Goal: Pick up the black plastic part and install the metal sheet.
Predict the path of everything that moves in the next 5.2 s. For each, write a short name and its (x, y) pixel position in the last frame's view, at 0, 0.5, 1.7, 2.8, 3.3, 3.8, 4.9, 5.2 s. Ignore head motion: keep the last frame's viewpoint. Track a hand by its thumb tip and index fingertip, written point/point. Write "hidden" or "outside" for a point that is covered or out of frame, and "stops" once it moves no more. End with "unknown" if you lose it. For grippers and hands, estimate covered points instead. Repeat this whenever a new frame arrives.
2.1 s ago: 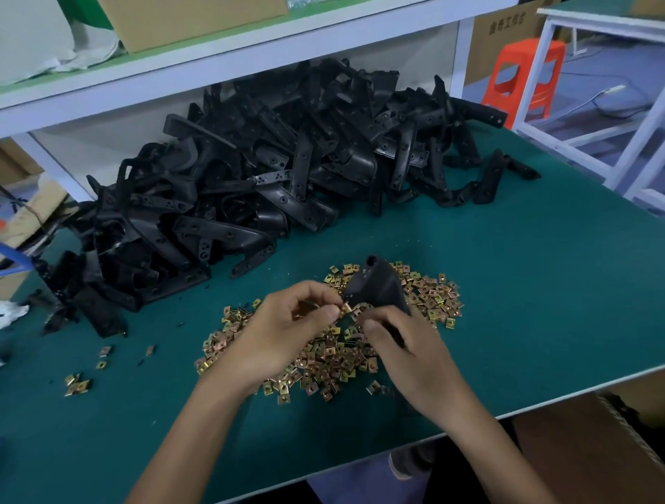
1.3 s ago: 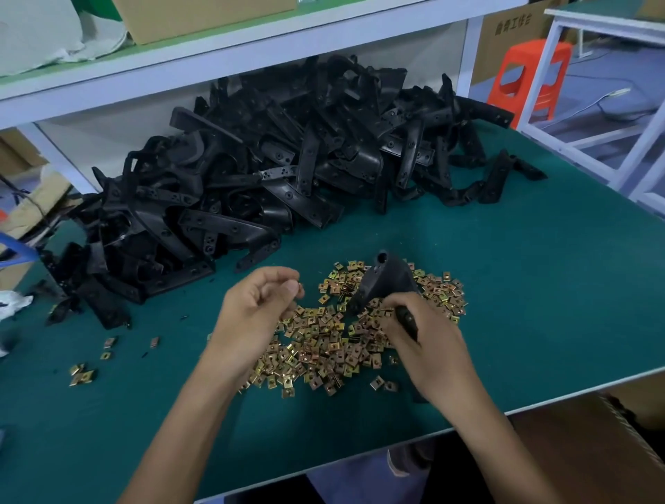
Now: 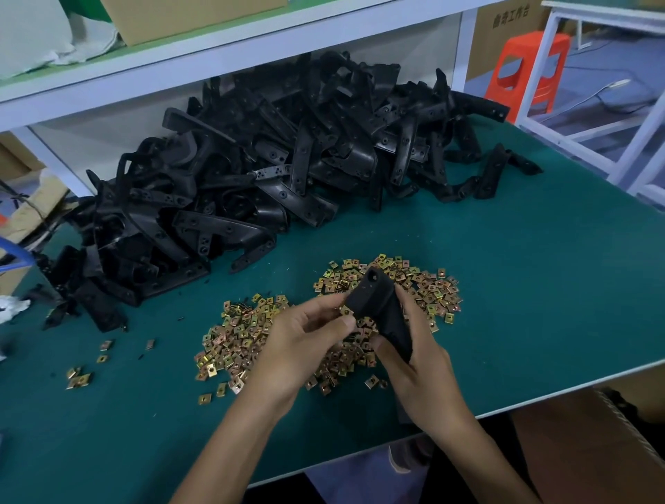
black angled plastic part: (386, 310) (394, 309) (414, 303) (404, 304) (386, 311) (384, 312) (428, 310) (613, 382)
small brass metal clip: (344, 311) (356, 308) (383, 289) (368, 297) (346, 317) (343, 319) (500, 340) (554, 347)
small brass metal clip: hidden hidden hidden (343, 278) (350, 282) (357, 279) (413, 279) (600, 340)
left hand: (351, 319)/(352, 294) (367, 324)/(357, 302) (358, 317)/(347, 326) (340, 283)/(345, 269) (349, 278)/(346, 255) (348, 283)/(361, 270) (408, 312)/(395, 281) (570, 372)/(554, 349)
right hand: (376, 340)/(391, 289) (380, 333)/(403, 284) (399, 322)/(427, 281) (392, 329)/(419, 284) (374, 339)/(398, 290) (372, 341)/(394, 290) (410, 330)/(443, 287) (578, 412)/(650, 371)

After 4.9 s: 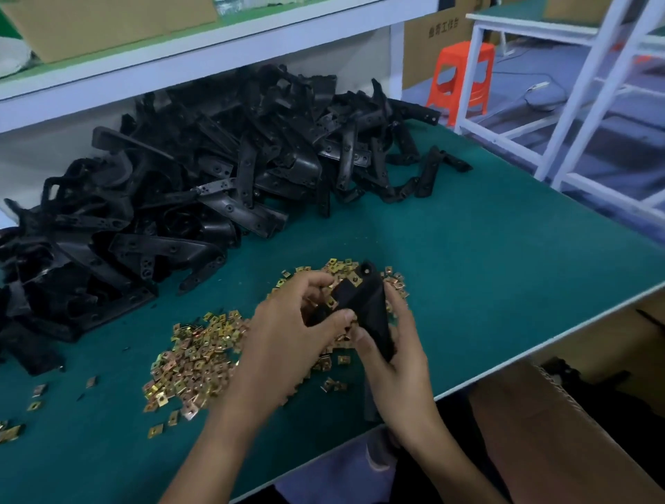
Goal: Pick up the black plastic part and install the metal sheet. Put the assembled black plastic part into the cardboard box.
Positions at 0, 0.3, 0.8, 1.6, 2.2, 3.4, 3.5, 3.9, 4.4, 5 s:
black angled plastic part: (371, 308) (532, 352) outside hidden hidden hidden hidden hidden hidden hidden
black angled plastic part: (171, 251) (171, 251) (171, 251) (171, 251) (264, 291) (335, 318) (338, 317) (338, 314) (336, 314) (329, 320)
small brass metal clip: (437, 328) (483, 328) outside hidden hidden hidden hidden hidden hidden hidden
small brass metal clip: (354, 280) (519, 316) outside hidden hidden hidden hidden hidden hidden hidden
small brass metal clip: hidden hidden hidden hidden hidden hidden hidden (269, 295) (284, 313) (280, 319)
left hand: (352, 312)/(337, 284) (497, 348)/(482, 329) (463, 372)/(483, 365) (194, 277)/(188, 260) (280, 274)/(287, 312) (273, 298)/(270, 305) (268, 295)/(268, 301) (262, 296)/(268, 287) (280, 319)/(283, 307) (278, 321)/(279, 302)
right hand: (357, 329)/(384, 285) (508, 383)/(559, 338) outside (344, 349)/(332, 337) (346, 333)/(335, 334) (349, 335)/(343, 314) (352, 334)/(347, 314) (346, 329)/(344, 314) (344, 333)/(344, 295) (338, 338)/(336, 298)

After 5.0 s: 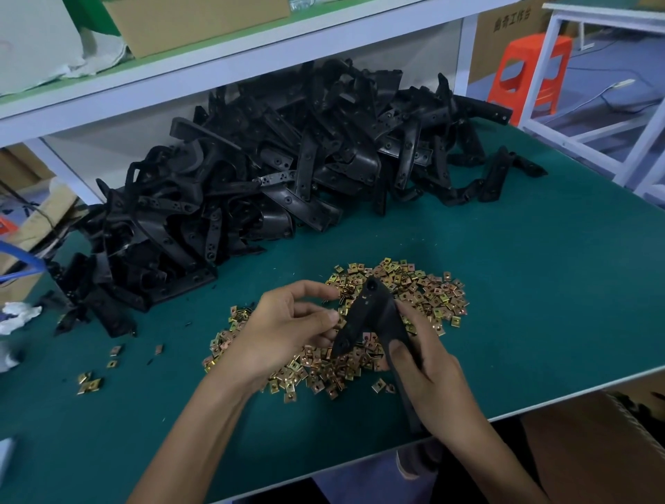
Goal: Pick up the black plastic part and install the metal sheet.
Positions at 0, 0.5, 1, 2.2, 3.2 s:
small brass metal clip: (338, 314) (330, 316) (346, 315) (347, 326) (339, 336)
left hand: (336, 315)/(337, 296) (330, 323)/(323, 317) (340, 321)/(342, 311) (283, 279)/(295, 271) (338, 299)/(348, 293)
right hand: (392, 340)/(395, 299) (387, 341)/(385, 299) (392, 341)/(391, 303) (388, 342)/(391, 306) (380, 348)/(383, 306)

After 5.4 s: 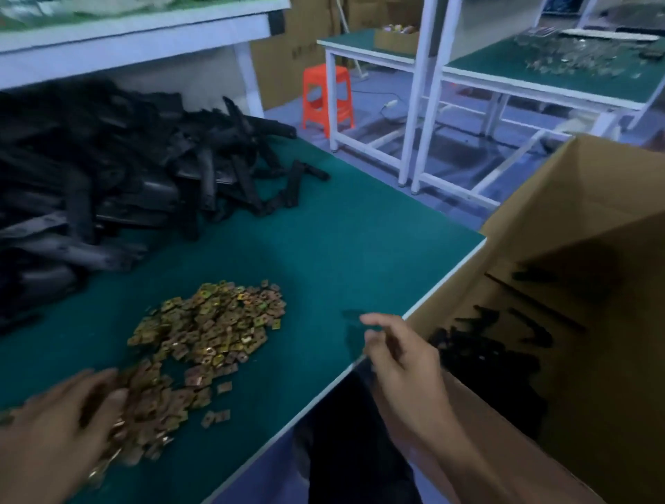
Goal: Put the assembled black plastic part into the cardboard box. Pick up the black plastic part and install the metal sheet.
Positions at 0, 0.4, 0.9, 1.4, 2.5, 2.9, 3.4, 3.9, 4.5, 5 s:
black angled plastic part: (44, 283) (44, 283) (29, 273) (34, 276) (270, 318) (230, 304) (227, 306) (196, 323) (150, 358) (148, 363)
small brass metal clip: hidden hidden hidden hidden hidden hidden hidden (115, 363) (68, 390) (62, 393)
left hand: (126, 388)/(113, 383) (45, 350)/(44, 345) (42, 265)/(34, 285) (60, 290)/(52, 296) (152, 458)/(153, 437) (144, 356)/(149, 352) (176, 351)/(179, 342) (107, 361)/(114, 370) (64, 388)/(56, 396) (63, 405)/(68, 385)
right hand: (370, 332)/(360, 324) (216, 365)/(196, 359) (228, 372)/(207, 373) (230, 371)/(210, 371) (260, 345)/(258, 341) (237, 346)/(251, 313) (232, 348)/(244, 321) (213, 362)/(208, 342) (173, 393)/(168, 375) (169, 401)/(170, 372)

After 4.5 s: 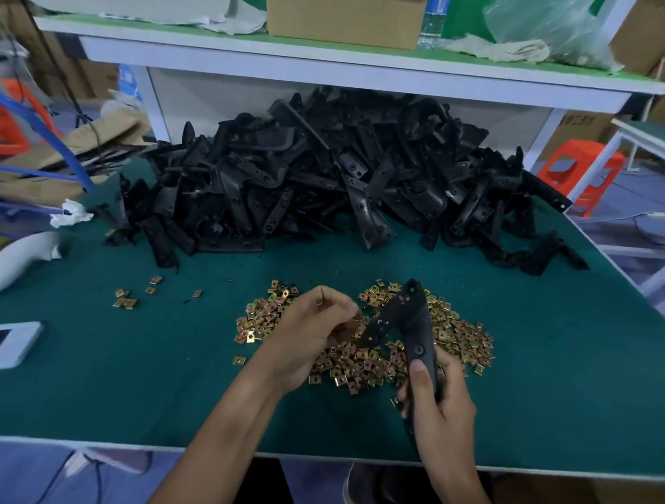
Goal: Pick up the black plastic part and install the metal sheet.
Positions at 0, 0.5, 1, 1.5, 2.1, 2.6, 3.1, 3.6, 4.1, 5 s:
black angled plastic part: (416, 330) (408, 332) (400, 333) (390, 323) (393, 329) (393, 317) (405, 312) (394, 319) (376, 331) (362, 343)
small brass metal clip: (357, 312) (365, 314) (359, 323) (343, 315) (356, 312) (356, 307) (376, 302) (359, 313) (336, 331) (324, 350)
small brass metal clip: hidden hidden hidden hidden hidden hidden hidden hidden (345, 283) (329, 308)
left hand: (355, 308)/(351, 310) (365, 323)/(367, 310) (362, 327)/(363, 316) (357, 322)/(347, 306) (370, 326)/(358, 302) (366, 314)/(353, 306) (270, 276)/(269, 281) (319, 275)/(327, 265) (334, 289)/(348, 266) (328, 305)/(322, 293)
right hand: (415, 368)/(416, 351) (410, 371)/(411, 349) (398, 375)/(401, 351) (387, 367)/(388, 356) (383, 366)/(393, 361) (385, 357)/(393, 350) (387, 346)/(389, 343) (382, 355)/(386, 346) (365, 370)/(372, 354) (358, 380)/(361, 364)

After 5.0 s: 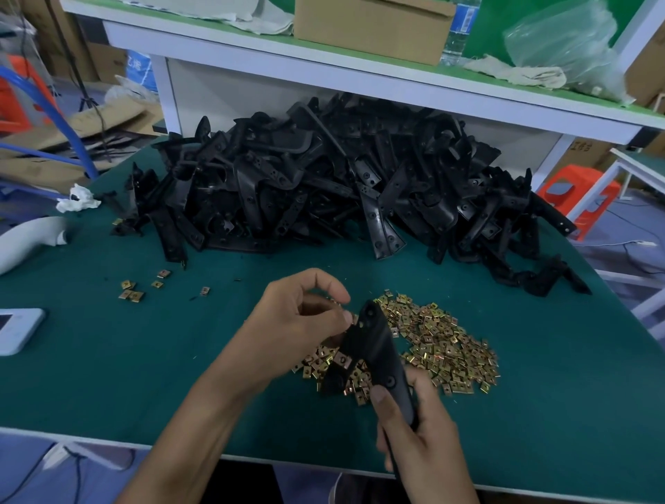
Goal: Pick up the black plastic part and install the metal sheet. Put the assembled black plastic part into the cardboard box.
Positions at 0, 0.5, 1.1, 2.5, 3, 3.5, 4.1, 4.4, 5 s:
black angled plastic part: hidden hidden hidden hidden hidden hidden (376, 366) (438, 345) (459, 353)
small brass metal clip: (342, 360) (332, 348) (359, 329) hidden hidden hidden hidden hidden hidden
small brass metal clip: (352, 318) (354, 313) (398, 306) hidden hidden hidden hidden hidden hidden
left hand: (352, 315)/(346, 302) (351, 309)/(347, 297) (404, 332)/(390, 312) (360, 317)/(365, 306) unknown
right hand: (376, 393)/(377, 377) (369, 382)/(376, 370) (370, 383)/(374, 370) (561, 448)/(553, 428) unknown

